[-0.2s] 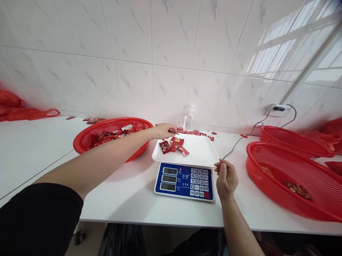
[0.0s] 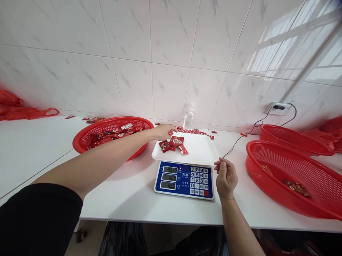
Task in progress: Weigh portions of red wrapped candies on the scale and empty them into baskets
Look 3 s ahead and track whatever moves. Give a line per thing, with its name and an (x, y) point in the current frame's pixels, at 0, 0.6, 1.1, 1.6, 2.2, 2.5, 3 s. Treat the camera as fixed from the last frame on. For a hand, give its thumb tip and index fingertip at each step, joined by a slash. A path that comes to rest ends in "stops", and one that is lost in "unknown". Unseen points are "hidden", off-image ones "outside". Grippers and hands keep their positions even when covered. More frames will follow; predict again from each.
large red snack packet with black character: (171, 132) (158, 157) (160, 185) (178, 151) (172, 149) stops
left hand: (172, 138)/(178, 134) (159, 156)/(160, 141) (165, 193)/(167, 186) (148, 174)/(151, 169) (148, 180)/(150, 176) (149, 180)/(150, 177) (167, 160)/(173, 154)
right hand: (223, 164)/(219, 160) (225, 165)/(222, 161) (173, 201)/(170, 180) (181, 151)/(182, 142) (185, 205)/(187, 213) (181, 208)/(185, 215) (181, 208)/(186, 217)

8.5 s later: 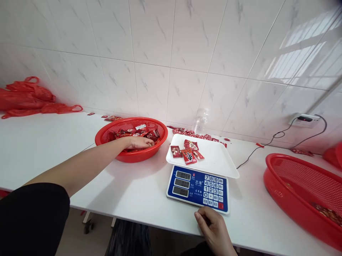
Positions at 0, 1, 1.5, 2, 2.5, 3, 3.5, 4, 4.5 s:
small orange-red candy packet: hidden hidden hidden hidden (173, 132) (186, 141) (181, 143) stops
left hand: (152, 149)/(153, 148) (159, 135)/(162, 132) (160, 145)/(162, 143) (160, 143)/(159, 142) (175, 135)/(175, 133) (192, 146)/(192, 140) (174, 130)/(177, 128) (167, 155)/(170, 152) (165, 149)/(168, 148)

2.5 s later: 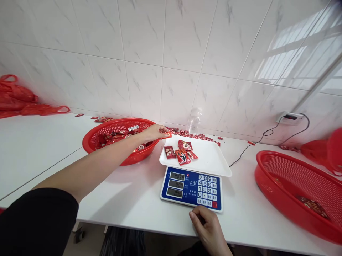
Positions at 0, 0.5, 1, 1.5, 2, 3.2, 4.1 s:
large red snack packet with black character: (182, 156) (182, 156) (182, 156) (182, 156) (182, 156) (180, 149) hidden
small orange-red candy packet: (166, 133) (180, 143) (175, 145) stops
left hand: (169, 137)/(168, 134) (186, 147)/(186, 141) (166, 132)/(170, 129) (160, 157)/(164, 154) (158, 152)/(161, 150) stops
right hand: (191, 213)/(192, 222) (191, 212)/(193, 222) (191, 213)/(194, 223) (188, 215)/(190, 223) (187, 216)/(189, 223) (180, 155)/(177, 145) (270, 155)/(275, 154)

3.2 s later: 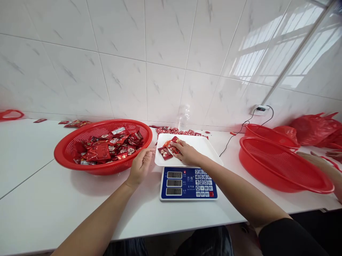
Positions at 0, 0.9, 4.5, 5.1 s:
red candy packet with gold print: hidden hidden (130, 146) (164, 144)
left hand: (151, 154)/(155, 150) (151, 154)/(155, 151) (135, 150)/(132, 147) (170, 138)/(169, 136)
right hand: (175, 155)/(171, 144) (251, 144)/(254, 142) (151, 245)/(143, 243) (149, 243)/(142, 240)

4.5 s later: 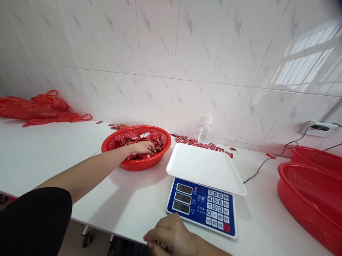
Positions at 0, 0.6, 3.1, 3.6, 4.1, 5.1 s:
red candy packet with gold print: (151, 149) (180, 152) (189, 166) stops
small red and gold candy: hidden hidden (157, 152) (162, 137) (179, 157) (179, 157)
left hand: (153, 153)/(152, 149) (185, 146)/(185, 144) (155, 161)/(160, 157) (166, 144)/(169, 138) (187, 148)/(191, 144) (183, 144)/(183, 141)
right hand: (150, 250)/(143, 243) (149, 247)/(143, 240) (149, 248)/(142, 243) (149, 247)/(143, 241) stops

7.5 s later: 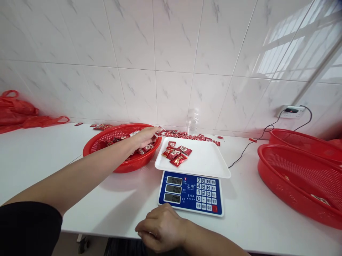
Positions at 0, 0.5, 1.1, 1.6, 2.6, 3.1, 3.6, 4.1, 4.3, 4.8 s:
small red and white candy: (158, 132) (180, 145) (177, 146) (177, 146) (177, 146) (177, 146) (177, 146) (177, 146) (177, 146) hidden
shiny red wrapped candy: hidden hidden (142, 147) (149, 150) (151, 151) (153, 153) (150, 151) (147, 151) stops
left hand: (161, 131)/(161, 133) (180, 142)/(176, 141) (149, 146)/(146, 145) (148, 156)/(147, 154) (149, 156)/(148, 154) (150, 157)/(150, 154) (153, 155)/(147, 147) (152, 156)/(149, 149) stops
right hand: (143, 238)/(138, 235) (143, 235)/(138, 231) (148, 216)/(143, 213) (183, 151)/(180, 149) (171, 149)/(171, 145) (172, 151)/(171, 145) (197, 172)/(192, 159) (191, 170)/(186, 160) (184, 165)/(176, 161) (178, 165)/(169, 154)

